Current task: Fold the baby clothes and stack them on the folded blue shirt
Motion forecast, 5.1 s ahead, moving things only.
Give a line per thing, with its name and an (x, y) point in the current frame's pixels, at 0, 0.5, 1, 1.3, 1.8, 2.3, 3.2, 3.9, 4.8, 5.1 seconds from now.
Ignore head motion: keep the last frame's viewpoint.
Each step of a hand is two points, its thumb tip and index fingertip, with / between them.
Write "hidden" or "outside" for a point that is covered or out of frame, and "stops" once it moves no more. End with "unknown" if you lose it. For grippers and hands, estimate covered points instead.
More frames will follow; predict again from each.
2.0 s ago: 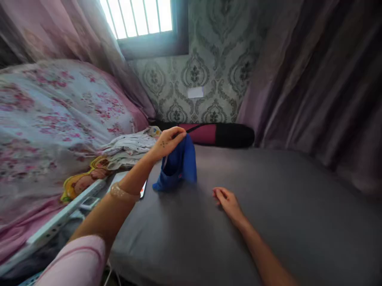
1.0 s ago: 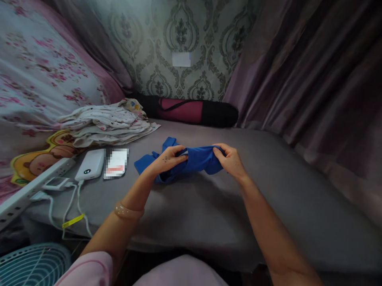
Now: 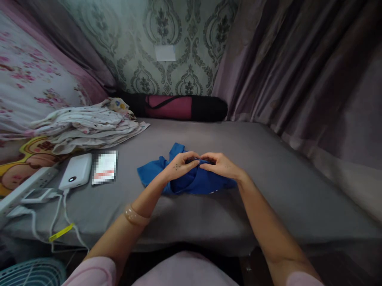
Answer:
blue Pepsi T-shirt: (188, 177) (191, 174) (189, 175) (190, 176) (193, 167) (212, 145) (217, 143) (209, 119) (198, 116) (197, 119)
left hand: (200, 162)/(202, 161) (178, 165)/(178, 174) (171, 182)/(172, 175) (172, 179)/(172, 177) (166, 138)/(167, 136) (168, 71)/(170, 75) (177, 76)/(174, 80) (172, 54)/(176, 56) (165, 59)/(168, 62) (153, 44)/(157, 48)
right hand: (200, 166)/(196, 161) (209, 157)/(209, 158) (211, 161)/(212, 161) (216, 166)/(216, 165) (232, 147)/(228, 144) (276, 54)/(266, 58) (261, 71)/(254, 73) (255, 65)/(247, 68) (241, 60)/(240, 64) (262, 49)/(257, 52)

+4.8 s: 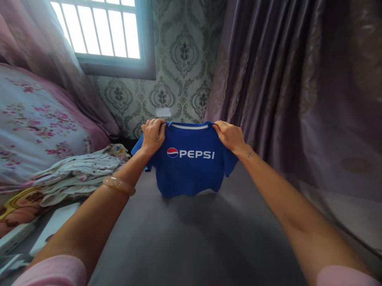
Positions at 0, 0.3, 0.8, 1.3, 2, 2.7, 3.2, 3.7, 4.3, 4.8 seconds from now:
blue Pepsi T-shirt: (189, 160) (188, 168) (189, 194) (195, 225) (191, 223) (197, 222) hidden hidden (196, 219) (201, 223)
left hand: (164, 124)/(166, 125) (158, 122)/(160, 122) (145, 104)/(144, 104) (175, 176)/(175, 178) (176, 175)/(175, 176) (201, 182)/(203, 180) (208, 185)/(205, 180) (209, 186)/(206, 180) (210, 187)/(206, 180) (200, 184)/(200, 177)
right hand: (213, 125)/(214, 125) (221, 125)/(221, 123) (249, 112)/(240, 115) (208, 174)/(208, 176) (203, 178)/(204, 179) (219, 179)/(221, 183) unknown

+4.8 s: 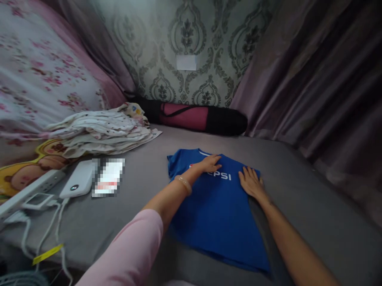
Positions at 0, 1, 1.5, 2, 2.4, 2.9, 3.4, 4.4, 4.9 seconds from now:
blue Pepsi T-shirt: (215, 205) (207, 200) (203, 198) (206, 198) (206, 198) (207, 197) (209, 198) (203, 198) (203, 198)
right hand: (240, 172)/(244, 168) (187, 155)/(192, 149) (183, 156)/(190, 149) (183, 156)/(189, 150) (178, 156)/(183, 149) (170, 160)/(178, 151) (175, 158)/(180, 151) (207, 156)/(210, 152) (263, 183)/(261, 176)

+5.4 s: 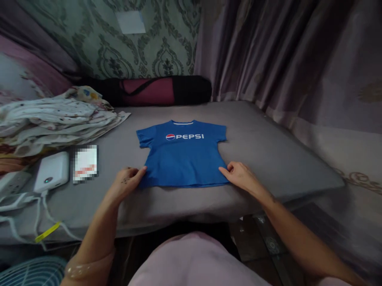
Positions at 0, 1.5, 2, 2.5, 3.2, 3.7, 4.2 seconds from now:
right hand: (222, 168)/(229, 174) (196, 148)/(199, 140) (220, 181)/(214, 167) (235, 169)/(230, 171) (226, 177)/(226, 176) (223, 174)/(219, 171) (201, 181)/(200, 170)

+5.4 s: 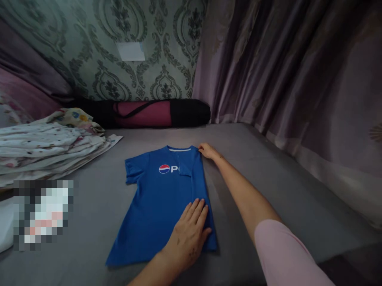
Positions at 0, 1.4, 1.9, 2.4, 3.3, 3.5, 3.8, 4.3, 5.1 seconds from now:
blue Pepsi T-shirt: (167, 203) (165, 199) (168, 199) (168, 199) (168, 199) (170, 200) (168, 200) (173, 196) (180, 199)
left hand: (209, 230)/(210, 209) (216, 245)/(213, 248) (215, 234)/(209, 207) (216, 240)/(214, 211) (124, 222)/(122, 215) (122, 222)/(119, 225) (121, 225)/(119, 232) (123, 231)/(117, 237) (142, 232)/(150, 227)
right hand: (199, 150)/(198, 149) (206, 159)/(204, 159) (185, 159)/(189, 151) (180, 157)/(185, 150) (182, 190)/(188, 175) (172, 173)/(176, 175) (132, 164)/(135, 169) (130, 162)/(132, 159) (167, 144)/(165, 142)

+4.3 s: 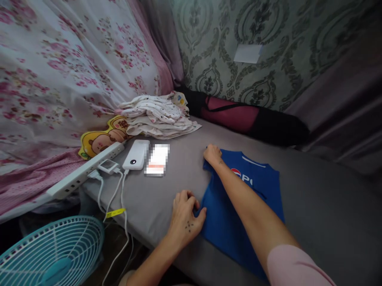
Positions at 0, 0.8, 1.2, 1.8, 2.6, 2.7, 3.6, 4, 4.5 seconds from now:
blue Pepsi T-shirt: (240, 205) (254, 216) (253, 215) (255, 216) (253, 213) (252, 213) (252, 216) (254, 216) (259, 215)
left hand: (202, 209)/(198, 211) (228, 226)/(234, 225) (232, 237)/(239, 235) (226, 246)/(238, 238) (237, 249)/(232, 250) (236, 248)/(232, 250) (237, 231)/(240, 215) (237, 232)/(241, 216) (241, 239)/(242, 212)
right hand: (207, 152)/(207, 150) (251, 153)/(250, 150) (255, 167)/(255, 169) (239, 155)/(237, 154) (227, 147)/(228, 146) (226, 146)/(227, 146) (247, 162)/(246, 161) (257, 164)/(257, 162) (228, 160)/(231, 153)

